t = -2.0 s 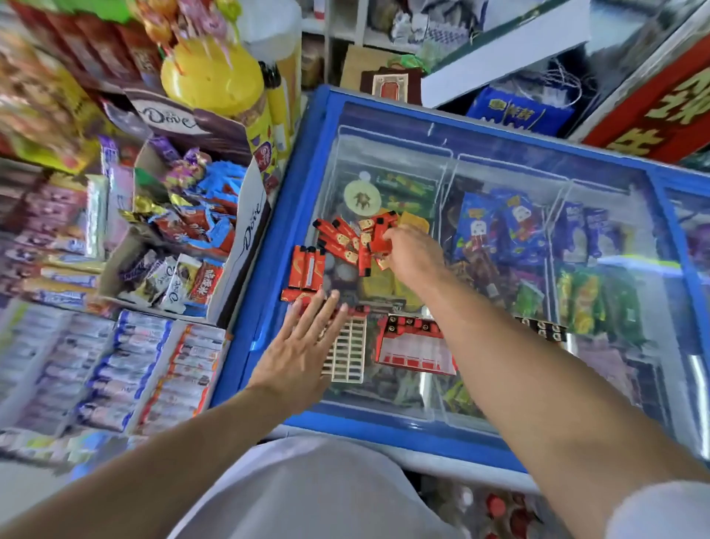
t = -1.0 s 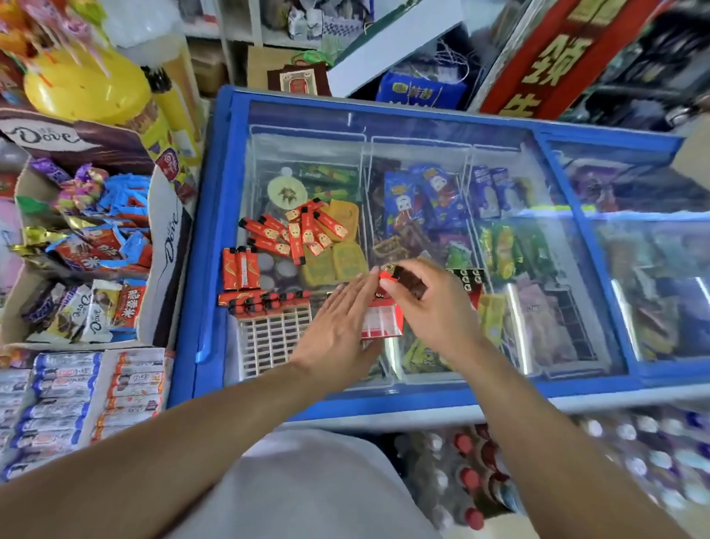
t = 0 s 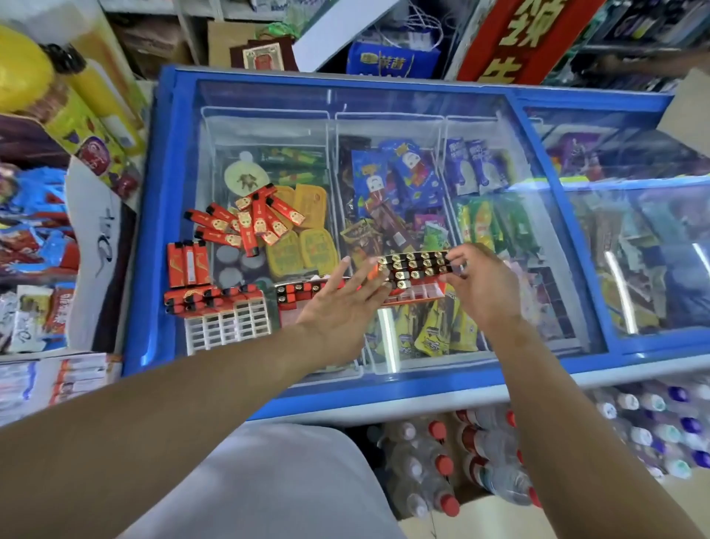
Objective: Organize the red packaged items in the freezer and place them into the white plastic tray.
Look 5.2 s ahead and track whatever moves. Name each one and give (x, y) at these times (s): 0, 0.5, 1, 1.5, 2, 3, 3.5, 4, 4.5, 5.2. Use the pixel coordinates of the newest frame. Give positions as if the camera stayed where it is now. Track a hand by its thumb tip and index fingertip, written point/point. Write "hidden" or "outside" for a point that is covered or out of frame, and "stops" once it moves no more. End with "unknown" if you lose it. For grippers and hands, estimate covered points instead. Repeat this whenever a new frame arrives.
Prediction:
red lighter with cartoon print: (260, 214) (260, 214) (254, 195) (231, 298) (250, 296) hidden hidden hidden hidden hidden
red lighter with cartoon print: (247, 235) (247, 235) (247, 235) (247, 235) (247, 235) (236, 219) (252, 285) (258, 290) (259, 290) hidden
white plastic grid tray: (227, 326) (227, 326) (227, 326) (224, 344) (226, 343) (234, 339) (229, 342) stops
left hand: (364, 325)/(391, 279) (241, 350)/(237, 290) (211, 376)/(196, 310) (222, 313)/(221, 284) (217, 312)/(220, 291) (238, 300)/(234, 279) (238, 302)/(236, 284) (238, 302)/(238, 286) (248, 305)/(245, 282) (258, 305)/(255, 277)
right hand: (441, 278)/(448, 260) (259, 227)/(270, 220) (244, 200)/(253, 207) (223, 307)/(221, 294) (244, 306)/(241, 294) (237, 234)/(248, 236) (240, 296)/(252, 281) (255, 305)/(254, 287) (274, 294)/(261, 282) (268, 238)/(274, 230)

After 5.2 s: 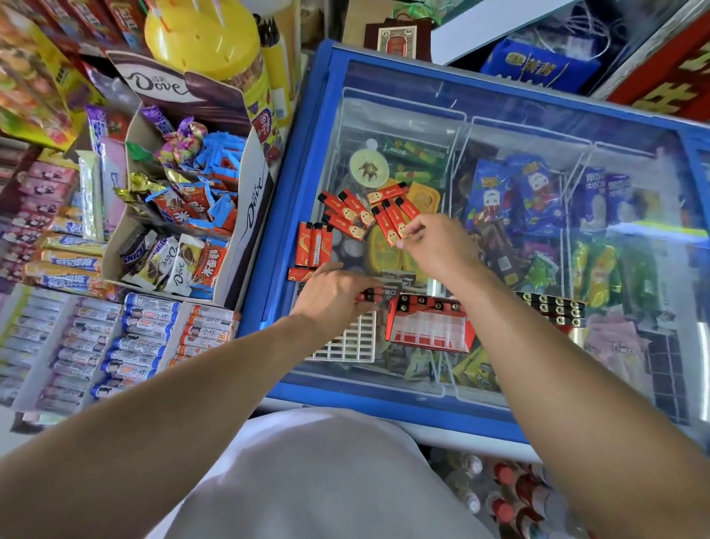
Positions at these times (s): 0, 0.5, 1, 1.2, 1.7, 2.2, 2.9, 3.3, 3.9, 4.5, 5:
red lighter with cartoon print: (385, 224) (379, 217) (358, 265) (331, 294) (303, 302) hidden hidden hidden hidden hidden hidden
red lighter with black cap: (325, 246) (325, 246) (325, 246) (325, 246) (325, 246) (325, 246) (316, 245) (389, 273) (569, 343) (550, 329) (556, 331)
left hand: (377, 306)/(378, 276) (345, 315)/(346, 259) (319, 298)/(323, 273) (310, 309)/(304, 260) (303, 358)/(298, 297) (292, 349)/(295, 290) (298, 349)/(286, 280) (324, 353)/(298, 286) (335, 340)/(308, 279) (330, 335)/(336, 274) (328, 350)/(336, 280)
right hand: (399, 242)/(405, 235) (383, 232)/(396, 232) (353, 271)/(358, 241) (328, 301)/(327, 276) (308, 312)/(313, 301) (307, 253)/(310, 252) (313, 238)/(314, 213) (384, 271)/(396, 257) (562, 351)/(570, 339) (541, 335)/(548, 320) (547, 341)/(553, 329)

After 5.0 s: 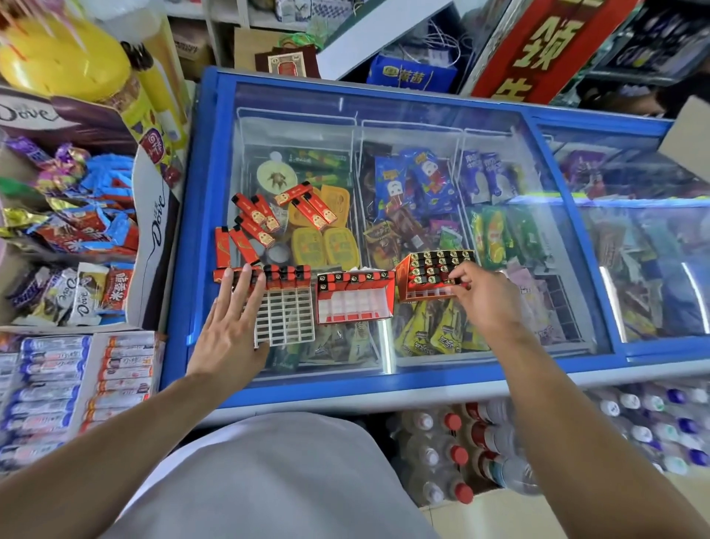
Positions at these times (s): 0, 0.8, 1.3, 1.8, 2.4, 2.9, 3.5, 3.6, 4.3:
red lighter with cartoon print: (255, 231) (255, 231) (255, 231) (252, 227) (261, 247) (259, 283) (250, 274) hidden hidden
red lighter with black cap: (244, 244) (244, 244) (244, 244) (244, 244) (244, 244) (244, 244) (244, 244) (244, 244) (280, 222)
left hand: (262, 346)/(254, 274) (259, 347)/(253, 273) (267, 342)/(257, 273) (238, 355)/(224, 293) (245, 348)/(218, 284) (252, 346)/(232, 276) (244, 342)/(238, 276) (249, 343)/(247, 280) (257, 343)/(253, 277)
right hand: (451, 288)/(453, 277) (446, 286)/(453, 270) (398, 249)/(397, 247) (270, 241)/(270, 244) (256, 265)/(247, 213) (260, 296)/(253, 286) (249, 269)/(249, 259) (260, 236)/(255, 230) (264, 222)/(270, 201)

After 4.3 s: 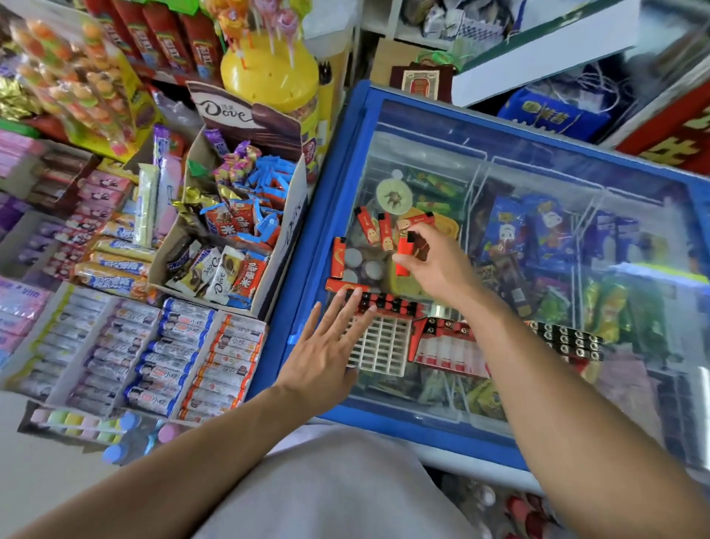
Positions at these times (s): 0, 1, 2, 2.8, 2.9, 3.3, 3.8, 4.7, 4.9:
red lighter with black cap: (405, 253) (590, 369) hidden hidden hidden hidden hidden hidden hidden
red lighter with cartoon print: (425, 244) (425, 244) (425, 244) (414, 253) (412, 247) (401, 306) (384, 308) hidden hidden
left hand: (353, 365)/(369, 303) (441, 395)/(467, 351) (347, 356)/(353, 289) (341, 368)/(350, 299) (345, 370)/(350, 300) (349, 333)/(356, 271) (368, 312)/(381, 301) (386, 318)/(387, 291) (383, 320)/(385, 289)
right hand: (394, 252)/(403, 231) (579, 374)/(581, 359) (444, 264)/(439, 259) (412, 263)/(423, 269) (406, 258)/(417, 263) (393, 312)/(390, 285) (388, 322)/(382, 308) (438, 240)/(447, 229) (433, 244)/(439, 241)

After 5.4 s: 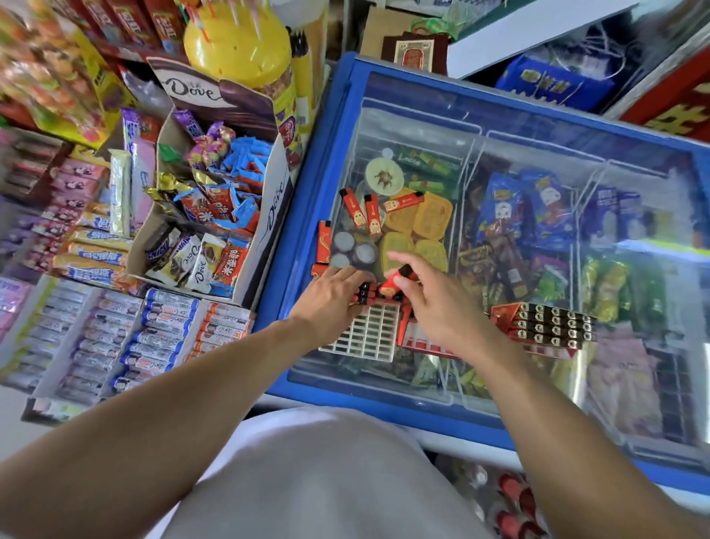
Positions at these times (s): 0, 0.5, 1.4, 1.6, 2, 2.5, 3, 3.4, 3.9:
red lighter with cartoon print: (395, 281) (393, 297) hidden hidden hidden hidden hidden hidden hidden
red lighter with cartoon print: (373, 214) (373, 214) (372, 212) (372, 214) (403, 222) (403, 308) (400, 309) (398, 313) hidden
left hand: (368, 304)/(370, 276) (365, 304)/(367, 281) (377, 309)/(373, 276) (375, 311)/(371, 283) (372, 315)/(370, 282) (347, 332)/(340, 273) (320, 363)/(325, 302) (322, 362)/(325, 299) (314, 366)/(305, 299)
right hand: (395, 277)/(387, 254) (387, 314)/(390, 301) (369, 217)/(380, 221) (374, 222)/(383, 224) (397, 233)/(401, 191) (397, 313)/(398, 298) (392, 314)/(401, 305) (392, 318)/(401, 311) (351, 263)/(353, 253)

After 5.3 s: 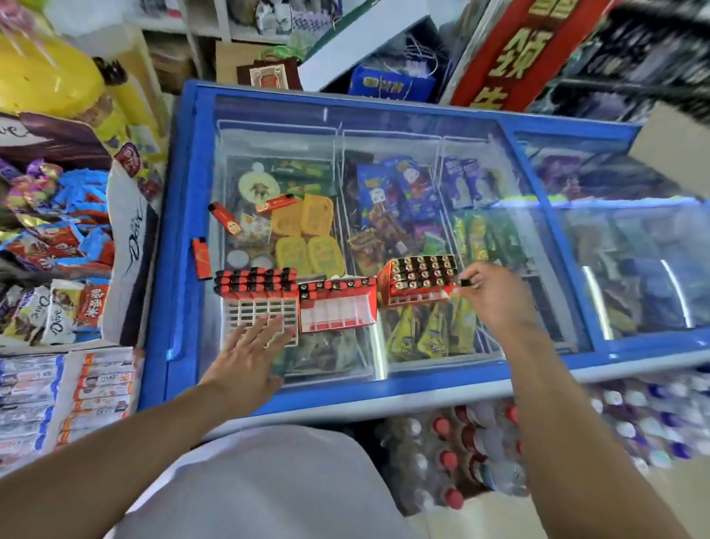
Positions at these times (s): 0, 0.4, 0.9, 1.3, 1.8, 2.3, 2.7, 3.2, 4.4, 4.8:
red lighter with black cap: (460, 283) (407, 293) (407, 296) (401, 299) (402, 291) (400, 291) (398, 292) (406, 295) hidden hidden
left hand: (284, 374)/(291, 321) (288, 381)/(290, 321) (289, 384)/(290, 322) (287, 386)/(289, 323) (301, 364)/(308, 331) (374, 322)/(394, 276) (368, 314)/(389, 269) (371, 314)/(406, 276) (374, 322)/(400, 272) (267, 335)/(266, 274)
right hand: (452, 290)/(457, 282) (405, 298)/(407, 288) (402, 302)/(409, 292) (401, 307)/(406, 290) (403, 300)/(406, 285) (399, 304)/(405, 280) (401, 295)/(402, 281) (395, 295)/(406, 295) (450, 290)/(462, 272) (450, 271)/(453, 252)

